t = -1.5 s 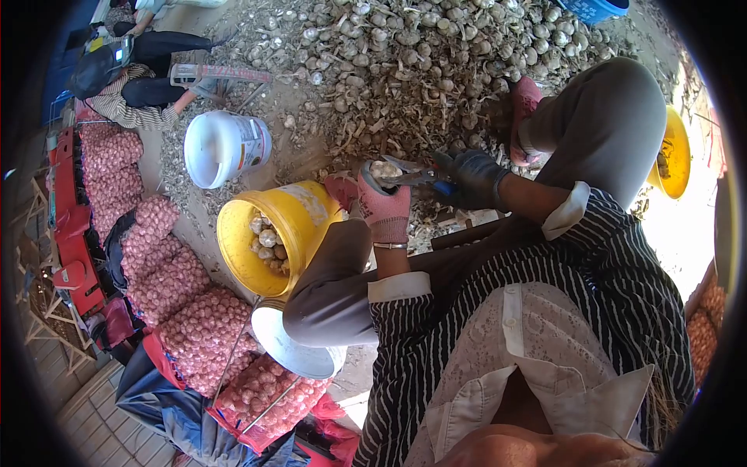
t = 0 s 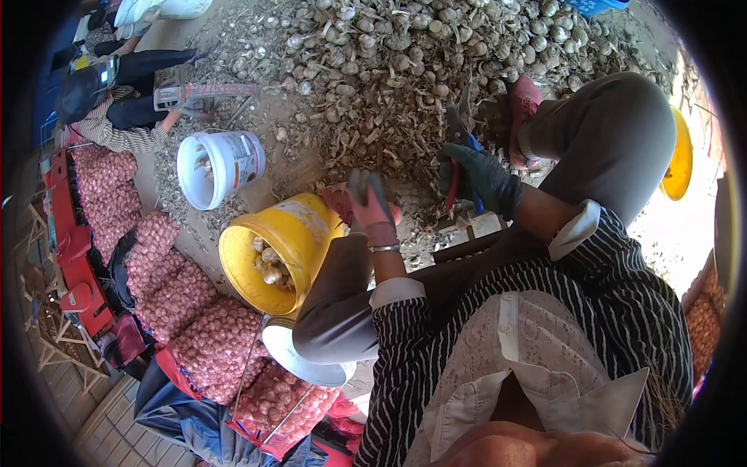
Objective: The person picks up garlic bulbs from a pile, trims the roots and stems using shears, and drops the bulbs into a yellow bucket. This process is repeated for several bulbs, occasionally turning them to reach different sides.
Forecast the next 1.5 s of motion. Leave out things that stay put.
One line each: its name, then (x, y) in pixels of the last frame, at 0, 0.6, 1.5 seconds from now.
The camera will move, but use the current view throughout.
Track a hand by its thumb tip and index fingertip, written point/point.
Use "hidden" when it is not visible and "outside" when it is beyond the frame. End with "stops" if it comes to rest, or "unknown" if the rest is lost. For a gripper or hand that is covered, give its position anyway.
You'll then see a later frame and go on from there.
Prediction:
shears with blue and red handles: (463, 142) (486, 119) (467, 118)
left hand: (371, 181)/(355, 170) (382, 147)/(364, 136) (379, 116)/(366, 108)
right hand: (448, 149)/(443, 157) (469, 117)/(460, 123) (453, 122)/(447, 133)

